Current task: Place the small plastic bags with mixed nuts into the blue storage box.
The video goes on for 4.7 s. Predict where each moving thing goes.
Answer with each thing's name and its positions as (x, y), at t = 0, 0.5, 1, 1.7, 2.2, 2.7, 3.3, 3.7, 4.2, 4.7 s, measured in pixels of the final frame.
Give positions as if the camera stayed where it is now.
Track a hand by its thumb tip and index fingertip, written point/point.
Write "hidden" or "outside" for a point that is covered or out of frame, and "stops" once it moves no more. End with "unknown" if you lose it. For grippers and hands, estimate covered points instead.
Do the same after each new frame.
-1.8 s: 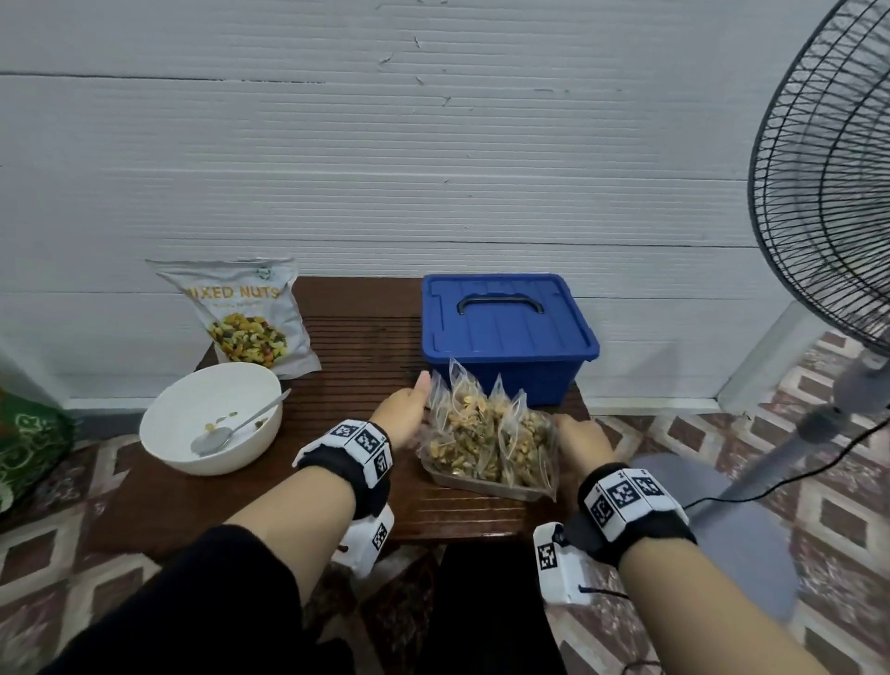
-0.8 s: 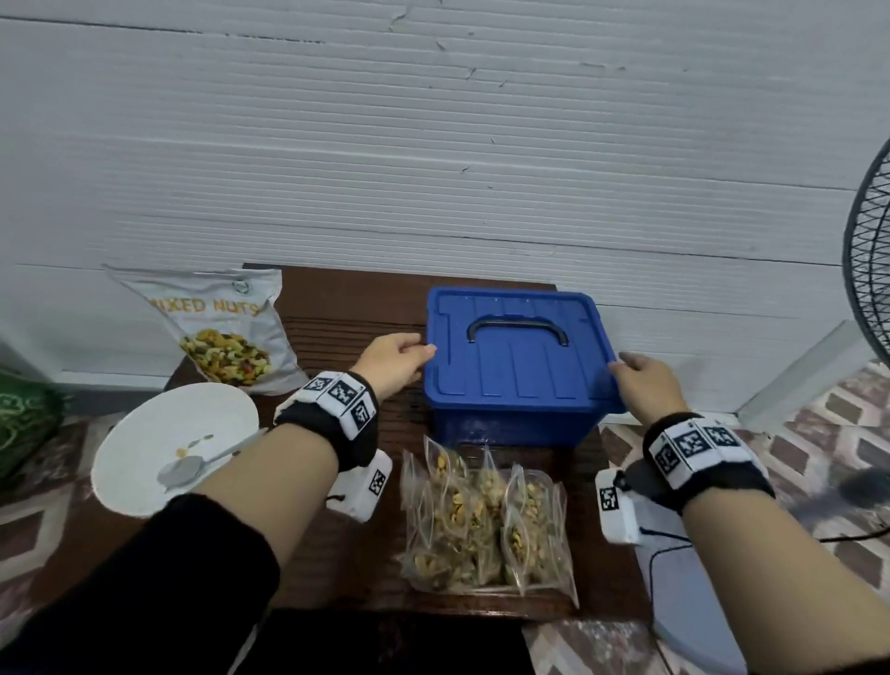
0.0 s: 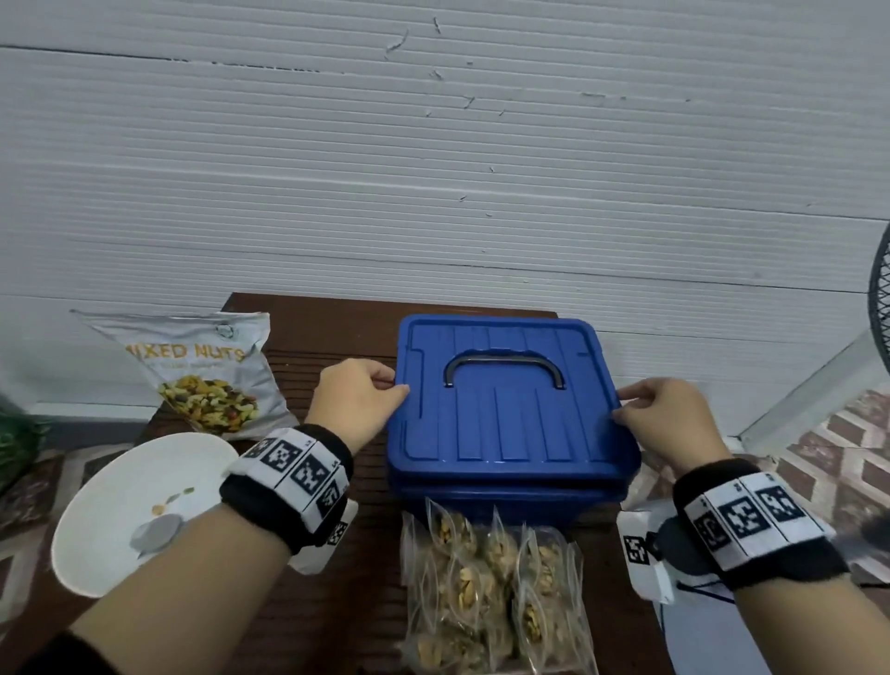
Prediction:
blue box lid with black handle: (508, 394) (504, 242) (482, 297) (468, 331) stops
small zip bag of nuts: hidden hidden hidden hidden hidden hidden hidden (473, 609) (483, 580) (480, 584)
left hand: (407, 386)/(399, 382) (420, 235)/(409, 203) (418, 296)/(408, 270) (416, 319)/(405, 327) (416, 303)/(412, 321) (424, 362)/(421, 379) (417, 460)/(416, 461) (418, 462)/(420, 465) (458, 504)/(473, 509) (461, 533)/(462, 548)
right hand: (619, 415)/(612, 401) (590, 274)/(597, 240) (547, 315)/(550, 293) (530, 339)/(531, 330) (551, 316)/(548, 311) (550, 391)/(539, 385) (494, 571)/(500, 561) (459, 628)/(477, 571) (491, 575)/(483, 571) (505, 549)/(517, 546)

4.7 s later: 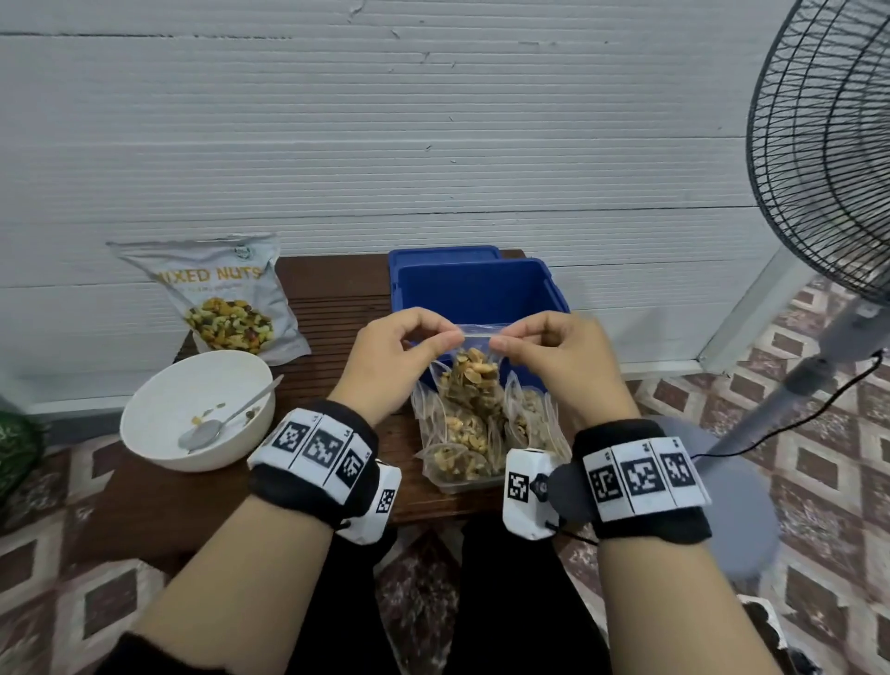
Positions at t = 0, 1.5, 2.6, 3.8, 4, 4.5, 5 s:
small zip bag of nuts: (474, 370) (476, 361) (483, 361) (498, 290) (501, 297) (508, 308) (509, 331)
left hand: (456, 337)/(458, 340) (464, 328)/(467, 333) (478, 332)/(479, 336) (400, 268)/(399, 257) stops
right hand: (490, 343)/(499, 343) (490, 335)/(491, 338) (501, 334)/(504, 338) (513, 277)/(505, 281) (512, 280)/(508, 288) (520, 288)/(519, 284) (517, 289)/(516, 273)

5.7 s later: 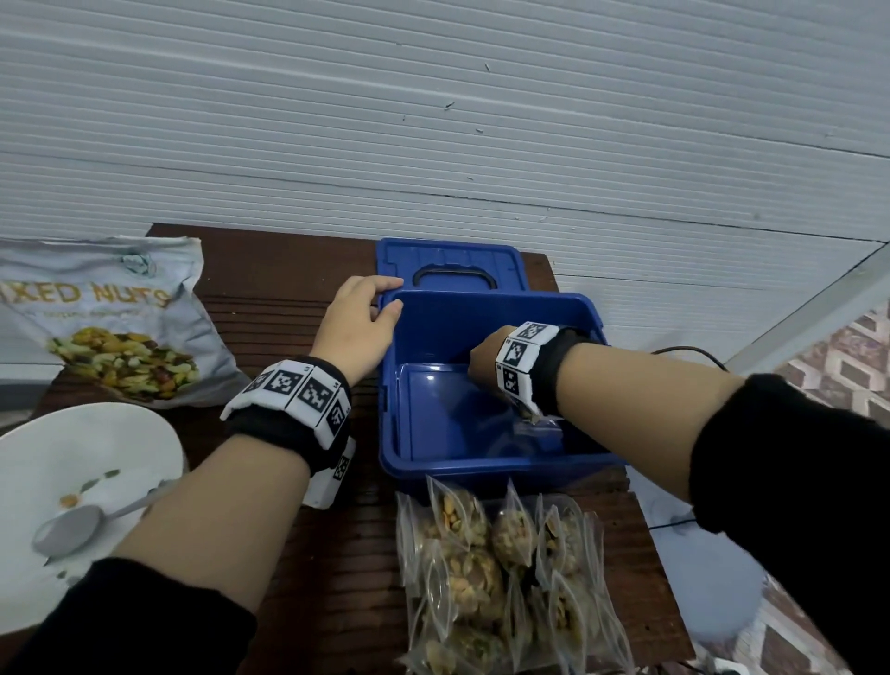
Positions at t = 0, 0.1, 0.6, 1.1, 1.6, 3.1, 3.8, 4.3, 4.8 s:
small zip bag of nuts: (537, 426) (537, 426) (510, 396) (481, 347) (494, 369) (532, 359) stops
small zip bag of nuts: (565, 617) (565, 617) (565, 617) (565, 617) (565, 617) (565, 617) (565, 617) (578, 639) (597, 631)
left hand: (397, 299)/(403, 279) (396, 301)/(403, 282) (404, 306)/(401, 284) (469, 333)/(455, 339) (481, 326)/(467, 326) (450, 338)/(449, 341) (535, 514)/(553, 528) (584, 626)/(579, 631) (604, 593)/(610, 606)
right hand: (521, 407)/(512, 393) (508, 402)/(502, 392) (521, 394)/(511, 380) (503, 347)/(502, 348) (508, 336)/(501, 337) (531, 341)/(537, 336) (546, 557)/(565, 554) (598, 589)/(603, 614) (635, 614)/(658, 629)

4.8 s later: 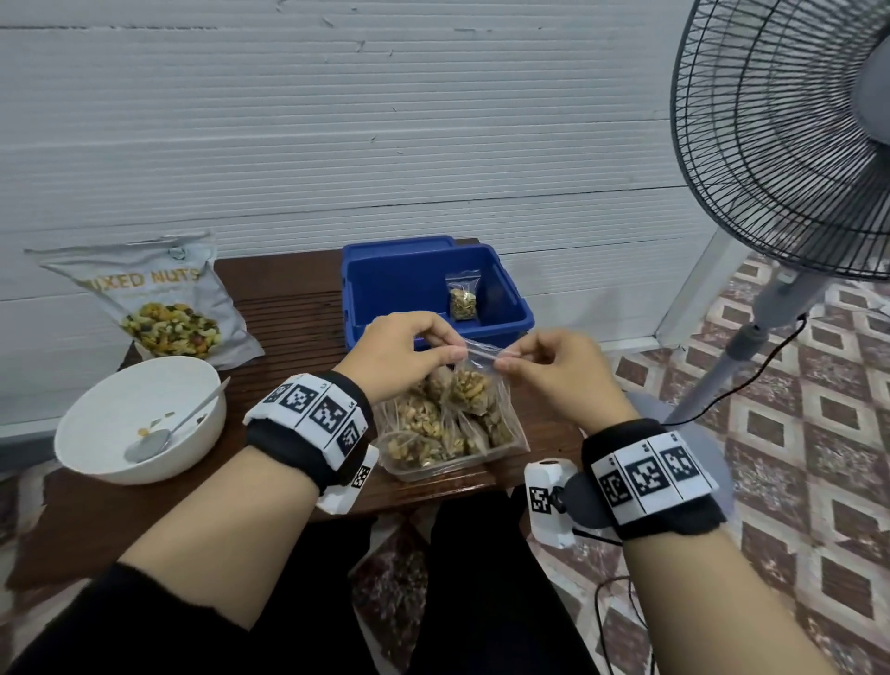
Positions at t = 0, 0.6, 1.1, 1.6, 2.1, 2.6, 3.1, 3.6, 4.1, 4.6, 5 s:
small zip bag of nuts: (473, 384) (467, 369) (472, 362) (485, 332) (461, 277) (461, 295) (459, 297) (459, 288) stops
small zip bag of nuts: (405, 379) (405, 379) (405, 379) (405, 379) (405, 379) (405, 379) (405, 379) (405, 379) (400, 374) (411, 366) (412, 353)
left hand: (466, 352)/(466, 353) (471, 343)/(467, 344) (467, 329)/(468, 334) (438, 292)/(441, 302) (351, 276)/(349, 269) (364, 275)/(359, 256) (364, 274)/(357, 255) (376, 282)/(372, 264) (370, 344)/(382, 339) (379, 349)/(387, 334) (387, 325)/(389, 333)
right hand: (490, 366)/(499, 366) (490, 350)/(493, 351) (483, 344)/(485, 344) (486, 302)/(479, 307) (466, 255)/(465, 256) (473, 283)/(467, 282) (479, 282)/(473, 265) (435, 280)/(439, 281) (398, 378)/(412, 370) (421, 345)/(424, 354) (428, 322)/(431, 330)

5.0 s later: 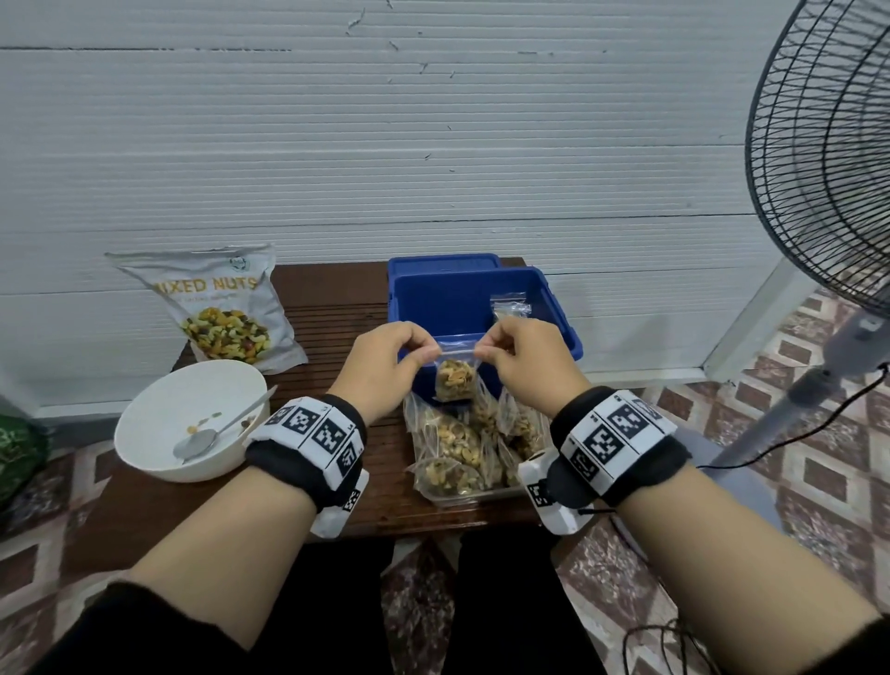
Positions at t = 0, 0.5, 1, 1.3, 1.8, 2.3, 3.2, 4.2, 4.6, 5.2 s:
small zip bag of nuts: (455, 376) (453, 380) (457, 376) (462, 373) (503, 308) (513, 320) (510, 334) stops
small zip bag of nuts: (483, 408) (483, 408) (483, 408) (483, 408) (483, 408) (483, 408) (483, 408) (483, 406) (483, 406) (460, 388)
left hand: (434, 349)/(435, 357) (451, 358)/(450, 358) (450, 354)/(449, 335) (453, 354)/(452, 333) (415, 305)/(417, 301) (391, 291)/(395, 287) (408, 295)/(409, 288) (415, 355)/(418, 349) (431, 391)/(436, 384) (449, 358)/(450, 361)
right hand: (475, 348)/(477, 357) (474, 350)/(476, 356) (463, 357)/(468, 356) (469, 355)/(469, 355) (506, 283)/(509, 279) (528, 296)/(521, 299) (531, 313)/(521, 301) (438, 418)/(448, 421) (469, 409)/(498, 399) (481, 365)/(480, 371)

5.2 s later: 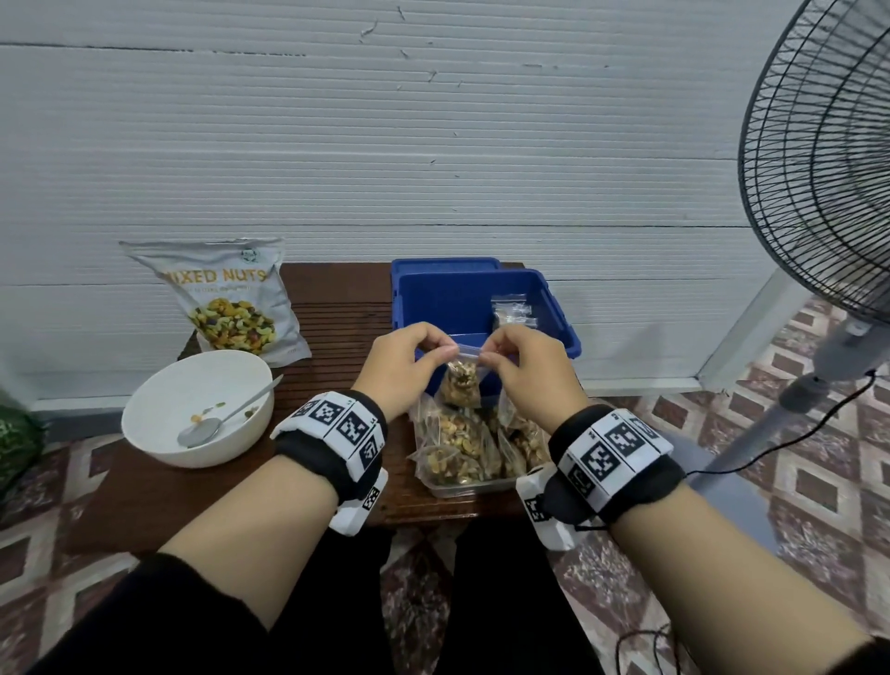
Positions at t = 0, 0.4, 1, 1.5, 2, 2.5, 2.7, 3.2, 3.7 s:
small zip bag of nuts: (462, 380) (467, 378) (472, 374) (467, 375) (472, 379) (482, 367) (512, 310) (522, 323) (516, 346)
left hand: (452, 349)/(453, 352) (449, 355)/(452, 343) (447, 352)/(446, 353) (461, 355)/(459, 354) (459, 358)/(463, 343) (455, 338)/(453, 324) (413, 303)/(418, 306) (398, 296)/(400, 291) (406, 305)/(405, 293)
right hand: (484, 356)/(482, 362) (488, 357)/(494, 338) (491, 348)/(512, 328) (480, 354)/(501, 326) (475, 353)/(498, 326) (480, 337)/(473, 323) (506, 273)/(503, 279) (522, 299)/(517, 302) (536, 334)/(529, 323)

